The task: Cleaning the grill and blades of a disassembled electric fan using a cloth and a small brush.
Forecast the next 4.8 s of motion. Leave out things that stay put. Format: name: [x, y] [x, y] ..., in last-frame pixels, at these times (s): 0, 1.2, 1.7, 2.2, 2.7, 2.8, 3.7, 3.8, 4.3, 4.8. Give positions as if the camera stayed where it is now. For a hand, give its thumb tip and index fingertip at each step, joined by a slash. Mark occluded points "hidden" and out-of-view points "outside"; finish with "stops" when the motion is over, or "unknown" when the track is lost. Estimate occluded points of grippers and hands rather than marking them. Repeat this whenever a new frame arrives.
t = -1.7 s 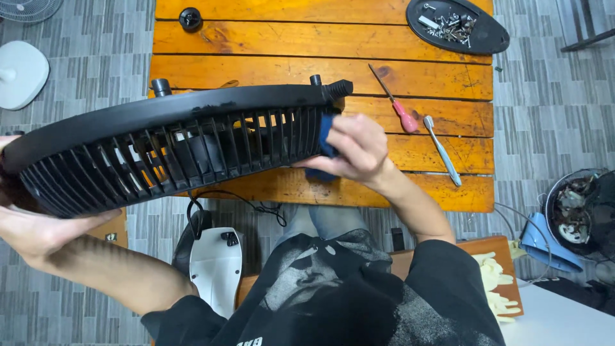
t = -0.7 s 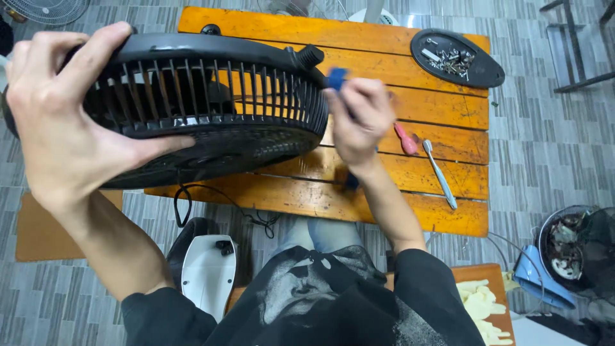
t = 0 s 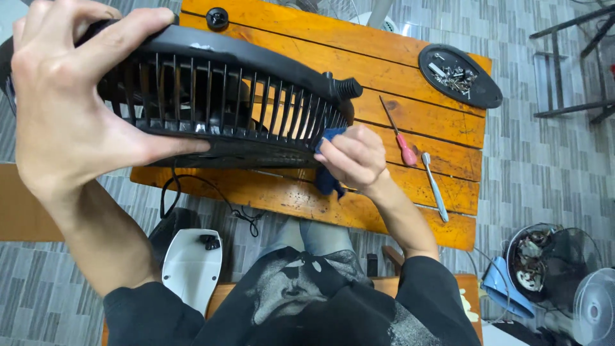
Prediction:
black fan grill housing: [183, 104] [165, 109] [172, 102] [179, 96] [185, 90] [186, 90] [179, 98] [184, 98] [194, 100] [184, 99]
blue cloth: [329, 159] [333, 120] [326, 107] [339, 132] [331, 95] [330, 98] [331, 109] [333, 113] [340, 120] [329, 114]
left hand: [210, 139]/[162, 17] [184, 136]/[128, 21] unknown
right hand: [319, 153]/[322, 146] [321, 148]/[328, 114] [290, 140]/[323, 105] [344, 114]/[342, 114] [287, 131]/[326, 96] [288, 134]/[326, 110] [304, 138]/[324, 102] [291, 141]/[328, 98] [310, 136]/[326, 132] [309, 129]/[326, 97]

